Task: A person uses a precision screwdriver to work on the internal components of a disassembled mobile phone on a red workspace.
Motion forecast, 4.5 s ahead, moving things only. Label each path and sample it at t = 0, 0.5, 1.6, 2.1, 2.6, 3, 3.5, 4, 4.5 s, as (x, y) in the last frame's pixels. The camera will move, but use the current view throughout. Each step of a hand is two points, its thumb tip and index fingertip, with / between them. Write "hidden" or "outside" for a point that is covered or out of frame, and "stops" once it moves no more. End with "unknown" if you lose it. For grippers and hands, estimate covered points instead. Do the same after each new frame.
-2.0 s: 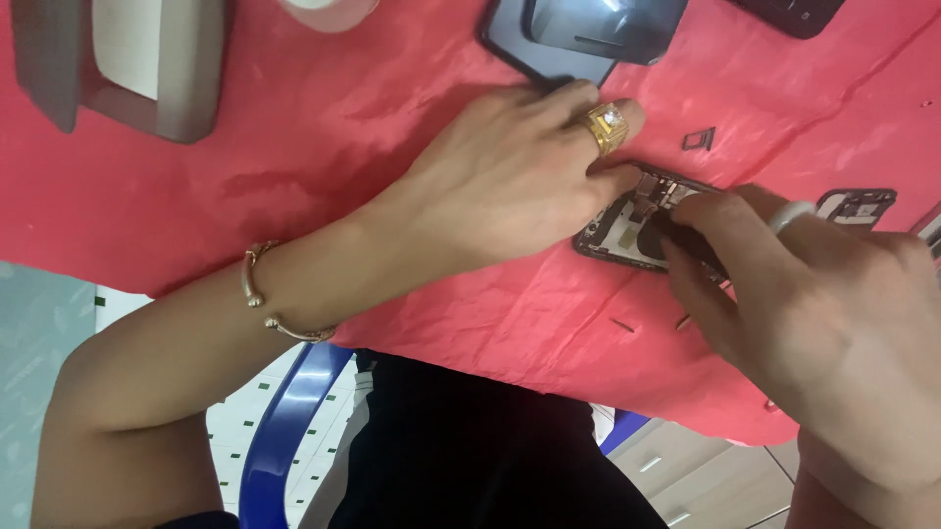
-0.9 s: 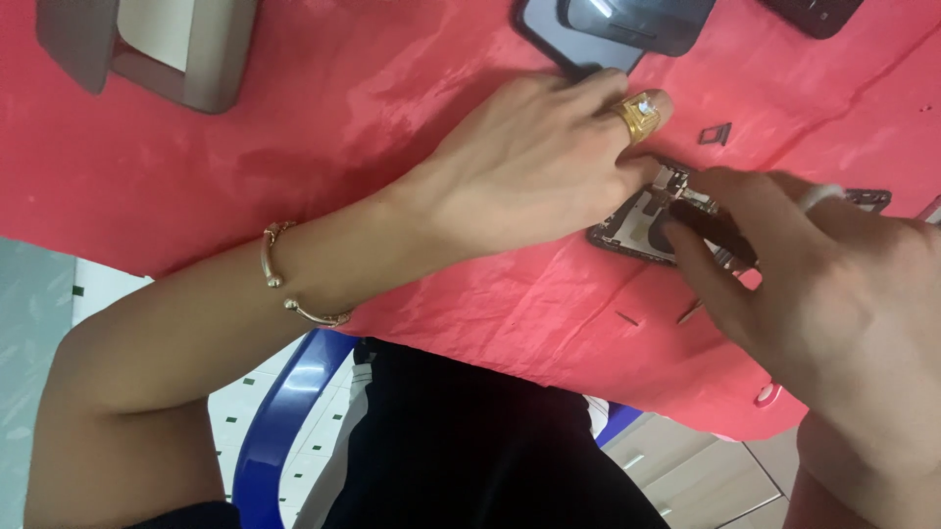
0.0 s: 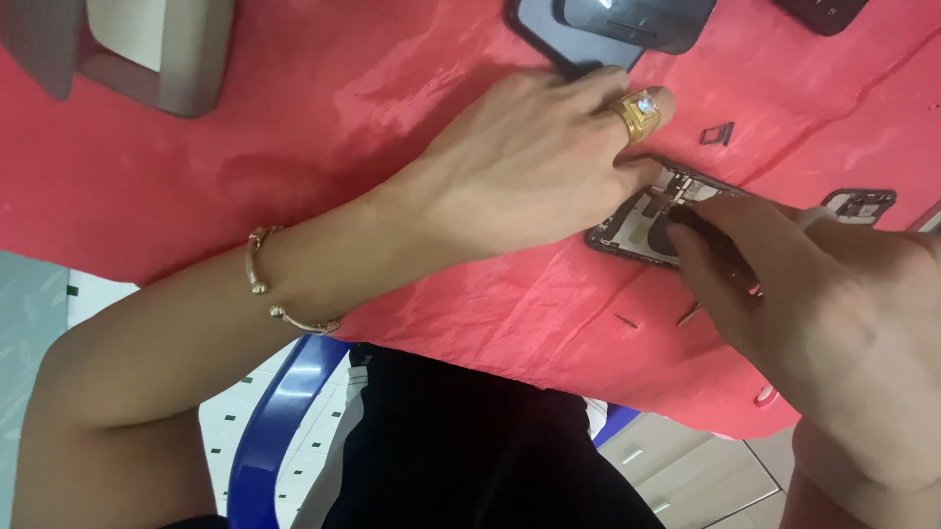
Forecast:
black precision screwdriver with silver collar: (716, 240) (703, 247) (684, 245) (689, 244) (695, 248) (702, 246) (686, 235) (693, 238) (786, 330)
left hand: (659, 168)/(653, 106) (640, 175)/(623, 155) (609, 165)/(578, 176) (609, 167)/(579, 177) (612, 164)/(596, 157) (619, 157)/(587, 161) (618, 152)/(572, 161) (603, 157)/(576, 163) (635, 210)/(645, 171)
right hand: (695, 212)/(711, 219) (690, 224)/(694, 200) (671, 214)/(675, 215) (673, 212)/(670, 217) (672, 221)/(679, 220) (681, 218)/(687, 216) (680, 204)/(684, 203) (673, 205)/(685, 215) (744, 292)/(760, 292)

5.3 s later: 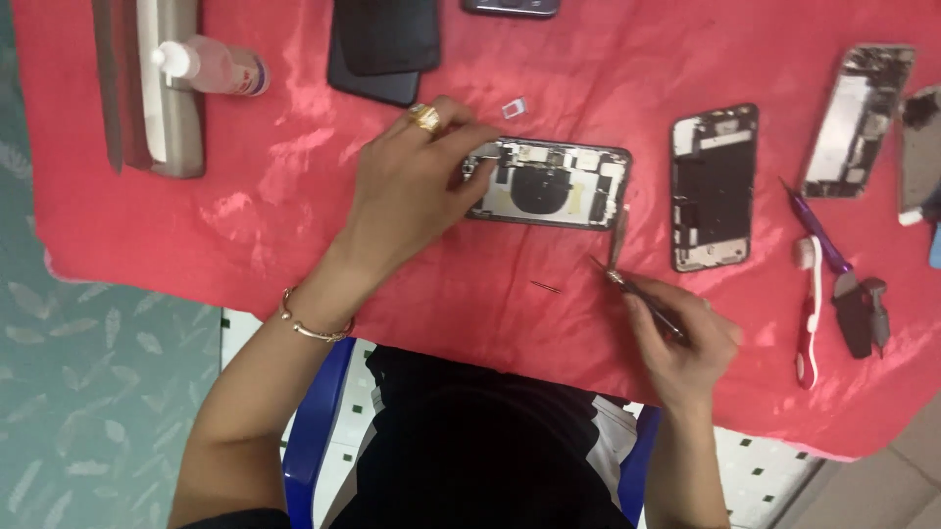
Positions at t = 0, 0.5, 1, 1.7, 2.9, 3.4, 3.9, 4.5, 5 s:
black precision screwdriver with silver collar: (647, 303) (747, 311) (775, 287) (782, 278) (695, 338) (733, 325) (707, 286) (692, 275) (696, 318)
left hand: (485, 160)/(494, 138) (513, 163)/(516, 141) (516, 165)/(519, 146) (503, 149)/(510, 141) (629, 298)/(641, 285) (608, 278)/(615, 267) (599, 263)/(606, 259) (568, 271)/(580, 265) (621, 301)/(636, 277)
right hand: (631, 292)/(642, 283) (728, 292)/(739, 284) (770, 275)/(790, 261) (770, 273)/(784, 252) (700, 341)/(691, 318) (726, 329)/(718, 311) (708, 285)/(709, 268) (690, 276)/(687, 261) (704, 318)/(696, 299)

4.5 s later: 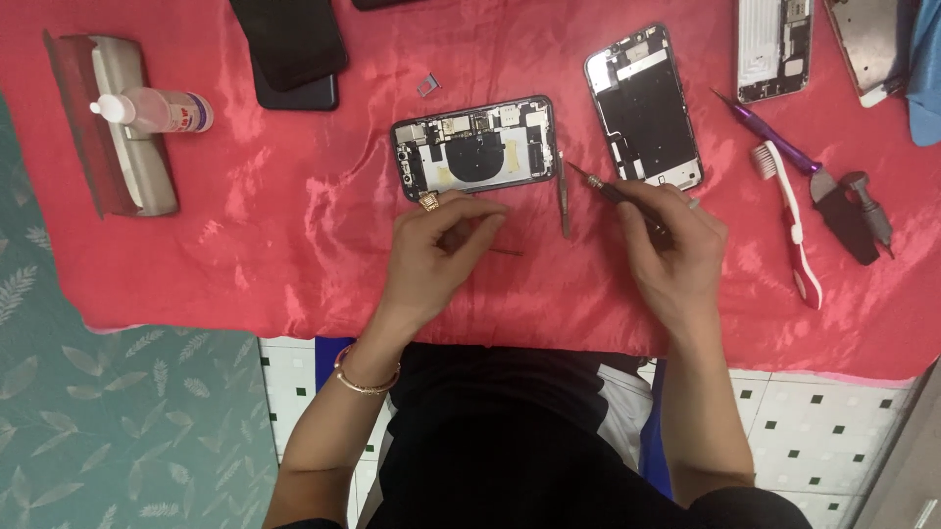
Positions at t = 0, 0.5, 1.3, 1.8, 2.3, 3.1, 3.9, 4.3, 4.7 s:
black precision screwdriver with silver collar: (625, 203) (631, 241) (625, 266) (625, 304) (626, 310) (622, 318) (617, 308) (618, 305) (622, 299)
left hand: (497, 223)/(505, 214) (535, 234)/(541, 207) (535, 250)/(544, 232) (537, 283)/(544, 276) (546, 292)/(548, 284) (539, 305)/(541, 298) (539, 289)/(544, 279) (539, 285)/(544, 274) (536, 280)/(536, 271)
right hand: (625, 204)/(616, 189) (638, 239)/(628, 223) (633, 269)/(624, 250) (632, 306)/(626, 283) (634, 313)/(626, 289) (632, 318)/(626, 298) (626, 310)/(618, 290) (624, 306)/(618, 285) (628, 302)/(621, 280)

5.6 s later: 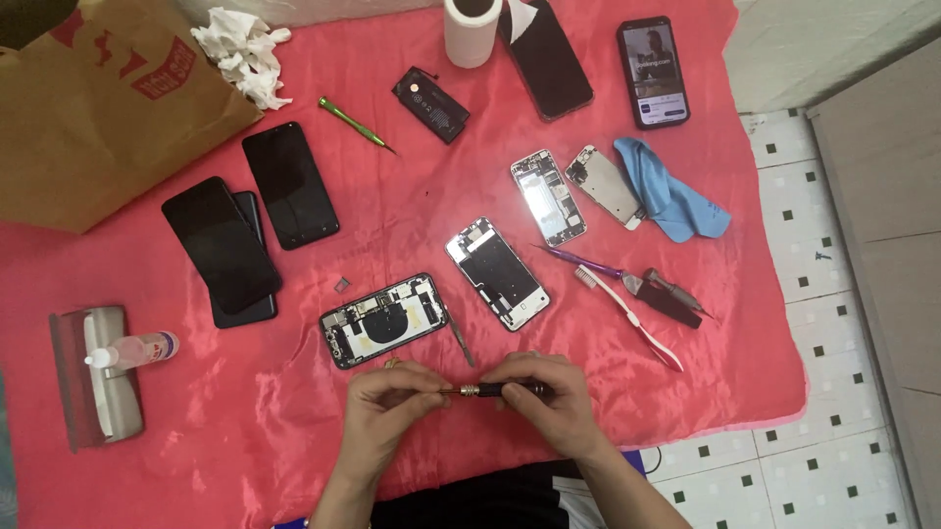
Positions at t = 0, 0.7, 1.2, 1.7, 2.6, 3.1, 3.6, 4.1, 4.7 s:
black precision screwdriver with silver collar: (497, 389) (494, 409) (481, 426) (482, 429) (484, 419) (483, 420) (492, 423) stops
left hand: (444, 396)/(442, 389) (423, 418)/(416, 412) (413, 432)/(406, 425) (420, 440)/(408, 428) (418, 438)/(409, 425) (415, 431)/(408, 424) (420, 436)/(410, 428) stops
right hand: (502, 384)/(485, 379) (496, 412)/(489, 395) (485, 431)/(482, 406) (489, 434)/(486, 409) (484, 421)/(481, 413) (481, 421)/(480, 406) (492, 422)/(490, 404) stops

